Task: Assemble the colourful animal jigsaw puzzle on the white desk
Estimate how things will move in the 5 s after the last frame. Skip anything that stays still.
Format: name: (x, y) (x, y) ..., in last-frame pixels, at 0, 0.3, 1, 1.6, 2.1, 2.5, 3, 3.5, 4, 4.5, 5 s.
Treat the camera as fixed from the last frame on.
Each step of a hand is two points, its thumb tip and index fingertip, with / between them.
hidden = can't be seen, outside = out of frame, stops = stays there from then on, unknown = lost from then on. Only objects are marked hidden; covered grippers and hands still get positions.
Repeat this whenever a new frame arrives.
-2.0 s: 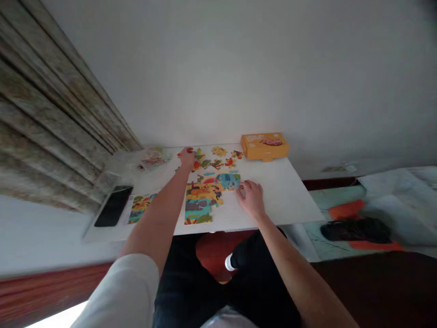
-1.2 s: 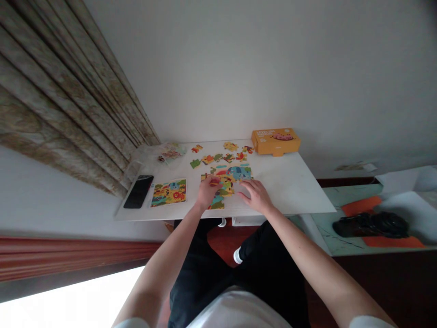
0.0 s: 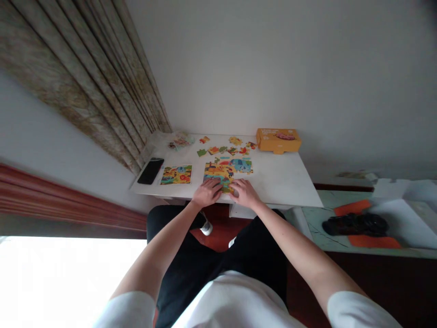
green and yellow edge puzzle piece: (227, 187) (227, 187) (225, 186) (226, 185) (225, 185) (224, 186) (219, 188) (215, 191) stops
left hand: (221, 192)/(225, 187) (221, 191)/(224, 187) (221, 191)/(226, 186) (220, 191)/(225, 188) (221, 193)/(225, 188) (219, 194)/(223, 189) (223, 177)/(224, 168) (221, 178)/(222, 170) (220, 178)/(221, 173) (210, 149)/(212, 146) (236, 176)/(239, 171)
right hand: (229, 193)/(228, 188) (229, 193)/(228, 186) (229, 191)/(230, 182) (229, 191)/(229, 182) (229, 193)/(228, 185) (229, 194)/(228, 186) (220, 195)/(219, 187) (224, 173)/(223, 172) (247, 160)/(246, 161) (253, 161)/(251, 161) (251, 162)/(250, 161)

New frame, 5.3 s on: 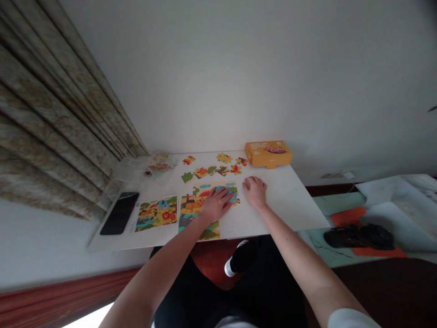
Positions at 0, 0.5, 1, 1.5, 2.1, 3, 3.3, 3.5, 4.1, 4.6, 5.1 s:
green tree puzzle piece: (186, 177) (187, 177) (188, 177) (189, 177) (226, 187) (240, 188) stops
left hand: (230, 203)/(233, 195) (195, 181)/(194, 171) unknown
right hand: (245, 183)/(244, 181) (243, 184)/(242, 182) (243, 184)/(242, 182) (220, 180)/(220, 178) (230, 185)/(234, 184) (244, 184)/(242, 180) (242, 185)/(239, 181) (239, 189)/(236, 185) (251, 180)/(245, 178) (247, 185)/(242, 183) (248, 182)/(244, 180)

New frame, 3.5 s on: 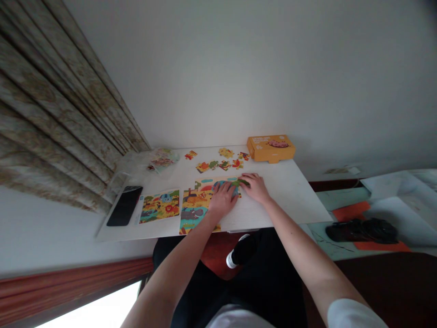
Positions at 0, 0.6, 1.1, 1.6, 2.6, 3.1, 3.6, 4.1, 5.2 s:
yellow patterned puzzle piece: (227, 154) (227, 154) (227, 154) (227, 154) (227, 154) (227, 154) (227, 154) (232, 155) (247, 186)
left hand: (236, 196)/(237, 187) (236, 195)/(237, 187) (240, 192)/(241, 183) (228, 182)/(229, 174) (206, 171)/(208, 165) (201, 177)/(200, 170) (200, 178)/(201, 175) (200, 178)/(201, 175) (217, 198)/(220, 190)
right hand: (241, 183)/(238, 179) (253, 175)/(247, 172) (249, 179)/(243, 177) (250, 177)/(246, 174) (253, 173)/(251, 171) (230, 160)/(229, 157) (226, 157)/(226, 147) (234, 158)/(236, 150) (250, 189)/(253, 181)

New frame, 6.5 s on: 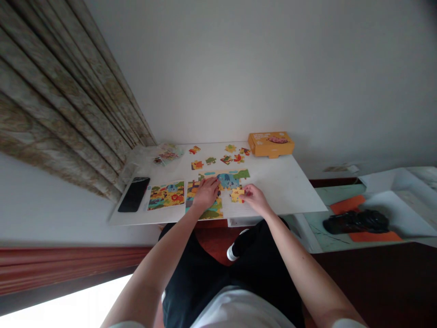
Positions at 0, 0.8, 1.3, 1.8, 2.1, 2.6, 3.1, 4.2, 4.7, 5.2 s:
yellow patterned puzzle piece: (237, 195) (226, 194) (224, 194) (225, 190) stops
yellow and green puzzle piece: (231, 149) (231, 149) (231, 149) (231, 149) (231, 149) (231, 149) (229, 148) (233, 199) (228, 201) (227, 202)
left hand: (216, 188)/(221, 183) (220, 192)/(223, 188) (220, 192)/(225, 189) (219, 194)/(220, 186) (218, 195)/(216, 183) (219, 194)/(215, 182) (219, 194)/(215, 182) (219, 186)/(216, 178) (221, 198)/(219, 185) (221, 199)/(219, 185)
right hand: (239, 195)/(243, 192) (230, 196)/(227, 191) (227, 198)/(221, 195) (227, 197)/(221, 194) (227, 198)/(221, 195) (229, 167)/(227, 167) (227, 152)/(230, 145) (232, 197)/(233, 193) (231, 199)/(230, 195) (228, 207)/(224, 199)

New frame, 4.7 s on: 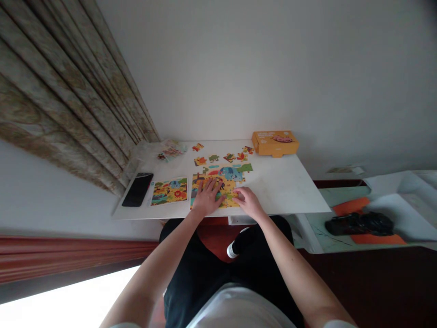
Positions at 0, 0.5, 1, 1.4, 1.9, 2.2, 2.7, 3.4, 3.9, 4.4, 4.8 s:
red and yellow lion puzzle piece: (242, 157) (242, 157) (242, 157) (242, 157) (242, 157) (242, 157) (242, 157) (242, 157) (242, 157) (250, 155) (261, 161)
left hand: (224, 196)/(222, 182) (224, 196)/(222, 182) (224, 197)/(222, 182) (223, 199)/(221, 184) (223, 200)/(221, 184) (222, 199)/(220, 185) (231, 189)/(228, 178) stops
right hand: (233, 197)/(232, 193) (230, 204)/(227, 196) (230, 204)/(227, 197) (233, 202)/(229, 198) (232, 202)/(229, 198) (232, 202)/(229, 199) (238, 195)/(236, 194) (241, 185)/(239, 187) (237, 161)/(241, 154) (245, 158)/(251, 149) (256, 162)/(263, 157)

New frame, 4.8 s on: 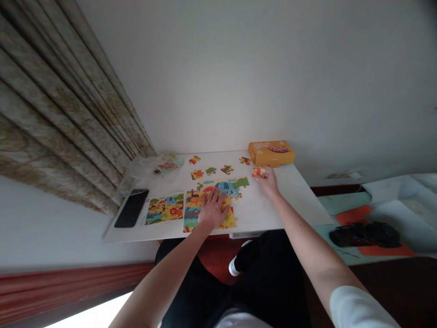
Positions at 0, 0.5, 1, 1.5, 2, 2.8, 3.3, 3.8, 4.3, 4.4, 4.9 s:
red and yellow lion puzzle piece: (259, 172) (258, 177) (251, 195) (252, 195) (248, 200) (235, 205) (235, 204) (238, 204) (238, 204) (238, 204) hidden
left hand: (228, 206)/(224, 194) (228, 205)/(224, 194) (227, 205)/(224, 194) (225, 205)/(225, 195) (225, 205)/(225, 196) (229, 208)/(233, 205) (228, 210)/(233, 206) (229, 204)/(235, 201) (232, 208)/(237, 203) (232, 208)/(237, 203) (232, 209)/(234, 209)
right hand: (254, 173)/(260, 167) (256, 175)/(257, 170) (251, 194)/(250, 191) (251, 194)/(250, 190) (247, 198)/(244, 197) (237, 204)/(235, 199) (238, 204)/(235, 200) (250, 196)/(244, 193) (245, 183)/(243, 181) (241, 175)/(239, 171) (198, 178)/(194, 171)

